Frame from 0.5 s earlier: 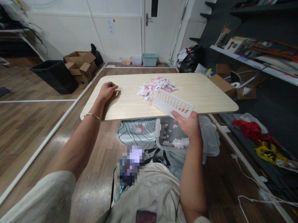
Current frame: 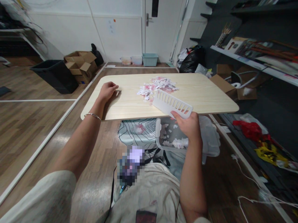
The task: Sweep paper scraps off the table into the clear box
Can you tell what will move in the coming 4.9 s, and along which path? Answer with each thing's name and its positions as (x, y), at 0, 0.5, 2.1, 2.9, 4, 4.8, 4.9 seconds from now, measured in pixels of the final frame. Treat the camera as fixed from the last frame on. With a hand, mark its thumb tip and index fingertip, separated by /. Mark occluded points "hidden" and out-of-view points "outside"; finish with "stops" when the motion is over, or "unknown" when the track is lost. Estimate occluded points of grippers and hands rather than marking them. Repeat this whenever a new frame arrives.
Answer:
white slotted plastic scraper: (172, 105) (173, 103) (170, 108) (167, 110) (168, 109) (171, 107) (171, 107)
right hand: (170, 111)/(172, 111) (171, 110)/(171, 112) (168, 113)/(168, 114) (165, 114)/(165, 114) (166, 114)/(167, 114) stops

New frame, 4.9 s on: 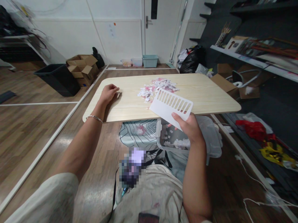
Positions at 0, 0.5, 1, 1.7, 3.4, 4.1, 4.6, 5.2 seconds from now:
white slotted plastic scraper: (171, 108) (172, 107) (175, 104) (166, 107) (165, 110) (164, 111) (173, 104) (172, 104)
right hand: (169, 113)/(169, 115) (169, 111)/(170, 114) (171, 108)/(171, 112) (165, 113)/(164, 114) (165, 115)/(164, 117) (163, 115)/(163, 117) (170, 106)/(170, 111) (169, 107)/(168, 113)

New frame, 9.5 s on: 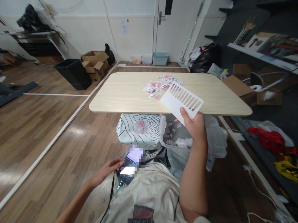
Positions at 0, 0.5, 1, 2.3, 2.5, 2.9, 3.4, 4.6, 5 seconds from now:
left hand: (123, 162)/(126, 164) (120, 178)/(127, 161) (125, 165)/(130, 161) (126, 160)/(130, 162) (124, 161)/(127, 164) (123, 164)/(125, 166) (126, 161)/(127, 163) (125, 172)/(128, 161) (123, 175)/(128, 161)

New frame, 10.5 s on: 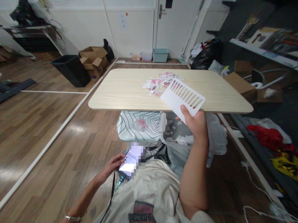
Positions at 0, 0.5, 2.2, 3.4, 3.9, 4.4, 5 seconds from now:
left hand: (125, 160)/(126, 161) (125, 167)/(128, 161) (127, 158)/(124, 162) (125, 162)/(127, 162) (126, 162)/(125, 162) (123, 170)/(128, 160) (125, 163)/(126, 162)

